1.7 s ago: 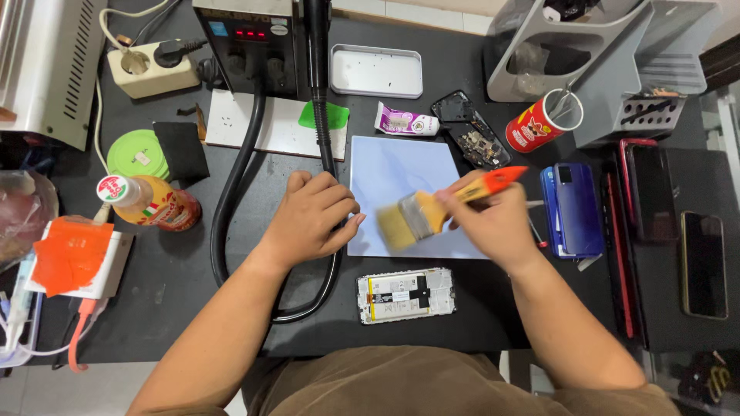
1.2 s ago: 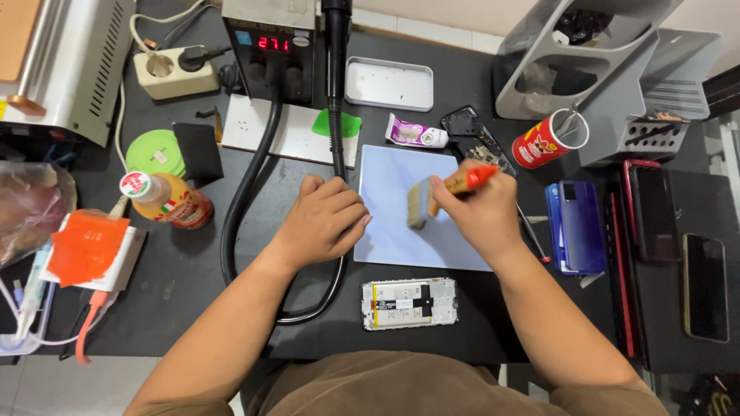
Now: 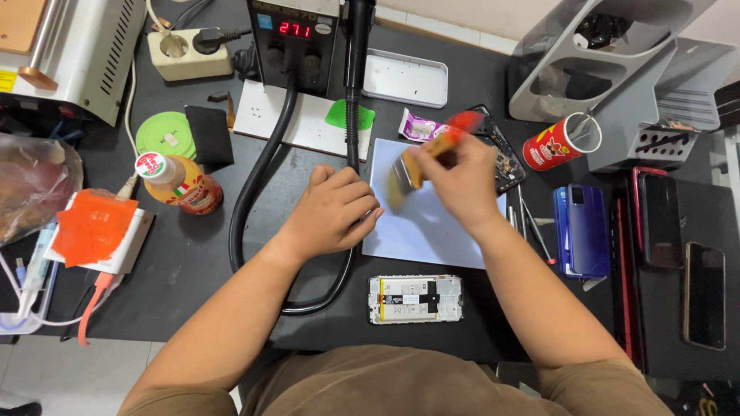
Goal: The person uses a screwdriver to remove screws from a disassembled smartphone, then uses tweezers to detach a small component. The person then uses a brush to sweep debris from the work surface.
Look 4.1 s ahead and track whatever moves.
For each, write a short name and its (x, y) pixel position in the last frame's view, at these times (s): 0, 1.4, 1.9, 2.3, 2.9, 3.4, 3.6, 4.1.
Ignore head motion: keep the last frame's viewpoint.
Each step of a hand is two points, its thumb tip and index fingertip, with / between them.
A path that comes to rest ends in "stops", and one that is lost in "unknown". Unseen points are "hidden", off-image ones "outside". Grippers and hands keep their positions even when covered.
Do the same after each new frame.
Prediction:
wooden paintbrush with red-tipped handle: (423, 157) (534, 232) (510, 212) (452, 192) (426, 178) (470, 225) (445, 233) (459, 223)
left hand: (379, 213)/(368, 212) (406, 213)/(377, 218) (369, 193)/(368, 177) (363, 187)/(360, 175) (357, 179)/(349, 163) (374, 202)/(377, 189) (374, 199)/(376, 184) (383, 204)/(388, 197)
right hand: (415, 148)/(426, 151) (523, 233)/(528, 222) (495, 214)/(498, 197) (447, 207)/(439, 196) (421, 189)/(416, 174) (464, 236)/(459, 214) (449, 254)/(442, 234) (480, 256)/(472, 232)

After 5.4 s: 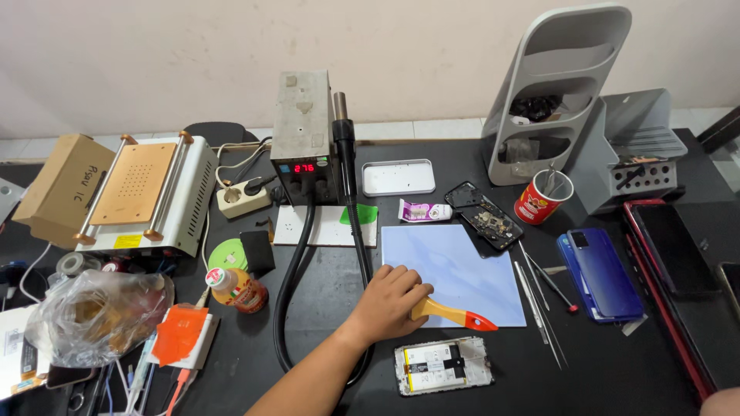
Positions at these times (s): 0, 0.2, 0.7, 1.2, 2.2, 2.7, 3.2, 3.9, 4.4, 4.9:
wooden paintbrush with red-tipped handle: (436, 309) (435, 310) (440, 310) (440, 313) (460, 339) (456, 255) (457, 293) (468, 288) (461, 290) (459, 287)
left hand: (423, 318)/(430, 291) (423, 319)/(429, 291) (423, 313)/(432, 287) (425, 318)/(435, 283) (429, 327)/(434, 308) (425, 308)/(411, 253) (419, 310)/(422, 270) (413, 288)/(414, 274) (412, 286)/(414, 276) (409, 279)/(408, 268)
right hand: (579, 341)/(587, 289) (593, 338)/(602, 291) (520, 355)/(526, 318) (451, 335)/(446, 313) (457, 348)/(444, 331) (447, 269)/(441, 257) (445, 302)/(449, 279) (449, 292)/(453, 283) (443, 293)/(449, 278) (445, 288)/(448, 276)

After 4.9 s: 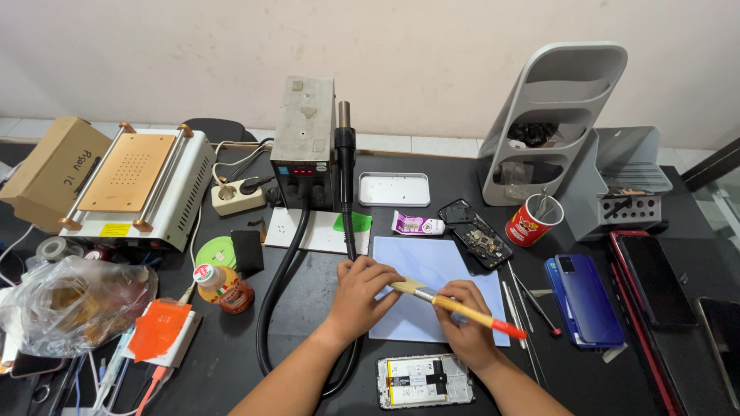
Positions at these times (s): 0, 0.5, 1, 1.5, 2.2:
wooden paintbrush with red-tipped handle: (449, 304) (454, 297) (445, 291) stops
left hand: (399, 293)/(400, 281) (395, 290)/(393, 267) (405, 310)/(403, 276) (411, 333)/(406, 281) (412, 315)/(410, 270)

